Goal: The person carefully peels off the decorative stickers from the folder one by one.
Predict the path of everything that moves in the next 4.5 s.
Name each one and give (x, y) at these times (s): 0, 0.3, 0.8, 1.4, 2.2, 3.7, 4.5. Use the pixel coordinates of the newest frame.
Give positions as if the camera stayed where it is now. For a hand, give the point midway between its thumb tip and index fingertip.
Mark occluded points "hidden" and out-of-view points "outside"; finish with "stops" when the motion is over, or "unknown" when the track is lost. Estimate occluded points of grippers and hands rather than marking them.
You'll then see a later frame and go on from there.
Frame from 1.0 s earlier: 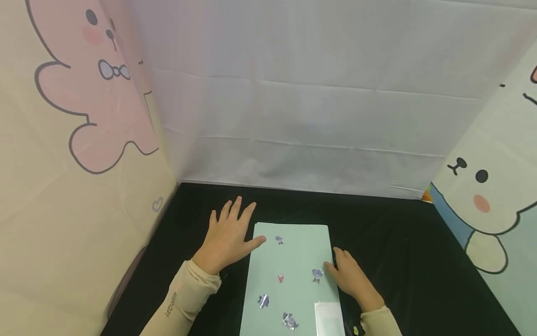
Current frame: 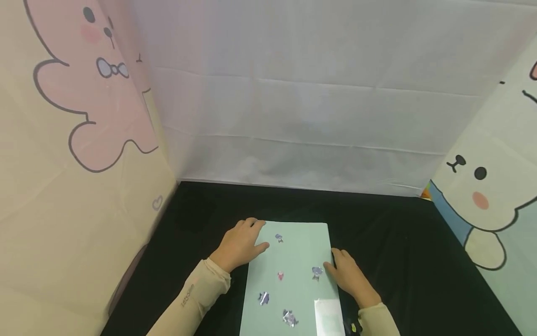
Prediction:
small purple cartoon sticker: (279, 238) (279, 238) (279, 238) (279, 238) (279, 237) (280, 238) (234, 240)
left hand: (265, 234) (272, 237) (278, 236) (277, 239) (278, 238) (278, 235) (230, 237)

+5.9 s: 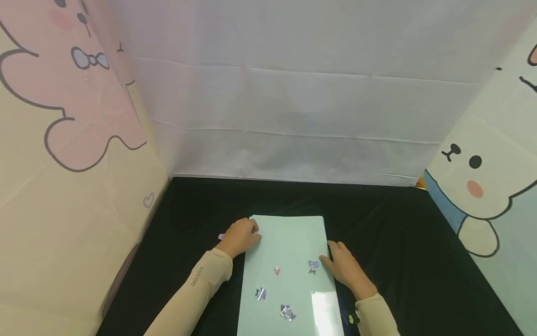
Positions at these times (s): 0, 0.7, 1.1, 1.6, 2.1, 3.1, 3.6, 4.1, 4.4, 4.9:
round purple cartoon sticker: (313, 266) (313, 266) (314, 265) (315, 265) (289, 261) (236, 251) (220, 256) stops
left hand: (258, 235) (307, 255) (311, 264) (313, 266) (315, 263) (232, 252) (207, 257) (217, 254) (235, 253) (273, 259)

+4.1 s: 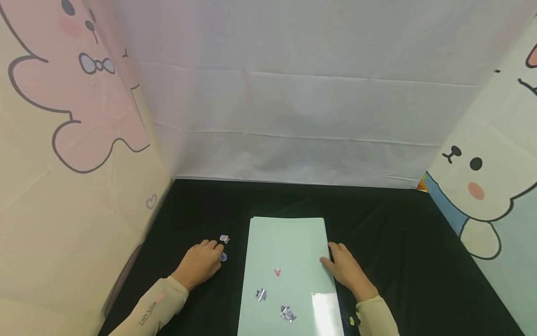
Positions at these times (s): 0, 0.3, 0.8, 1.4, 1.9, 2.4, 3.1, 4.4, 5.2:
small pink sticker: (278, 272) (278, 272) (278, 272) hidden hidden (278, 271) (227, 261) hidden (213, 266)
left hand: (218, 255) (235, 253) (274, 260) (280, 269) (279, 272) (277, 271) (228, 262) (231, 266) (282, 301)

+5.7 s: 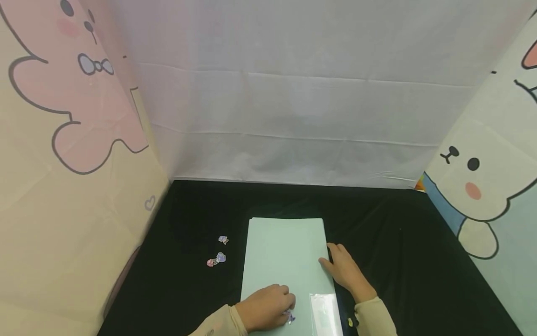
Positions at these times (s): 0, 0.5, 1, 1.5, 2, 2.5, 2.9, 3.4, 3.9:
large shiny purple sticker: (289, 316) (289, 317) (290, 317) (290, 315) (280, 306) (232, 284) (220, 282) stops
left hand: (291, 314) (291, 316) (288, 314) (291, 311) (277, 300) (231, 279) (209, 277) (217, 275) (241, 274)

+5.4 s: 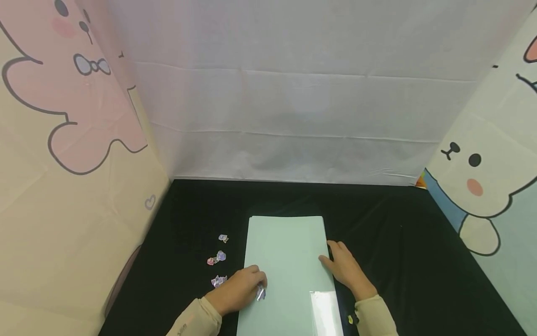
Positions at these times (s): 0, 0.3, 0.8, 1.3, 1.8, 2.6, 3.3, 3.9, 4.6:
medium shiny purple sticker: (261, 293) (261, 293) (261, 293) (259, 291) (230, 267) (218, 264) stops
left hand: (260, 286) (261, 289) (260, 287) (257, 284) (231, 266) (207, 260) (228, 257) (249, 261) (249, 262)

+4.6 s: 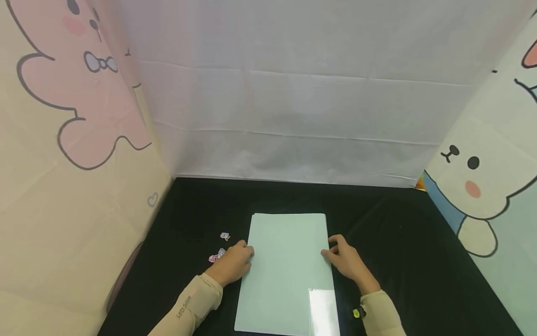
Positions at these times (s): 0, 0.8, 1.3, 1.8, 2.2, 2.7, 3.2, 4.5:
mint green folder: (288, 269) (293, 261) (301, 248) (301, 243) (298, 240) (295, 238) (297, 229) (291, 215)
left hand: (251, 260) (259, 255) (287, 245) (317, 245) (323, 251) (310, 245) (306, 230) (281, 209)
right hand: (326, 246) (326, 222) (330, 208) (321, 202) (312, 197) (313, 197) (316, 235) (325, 270)

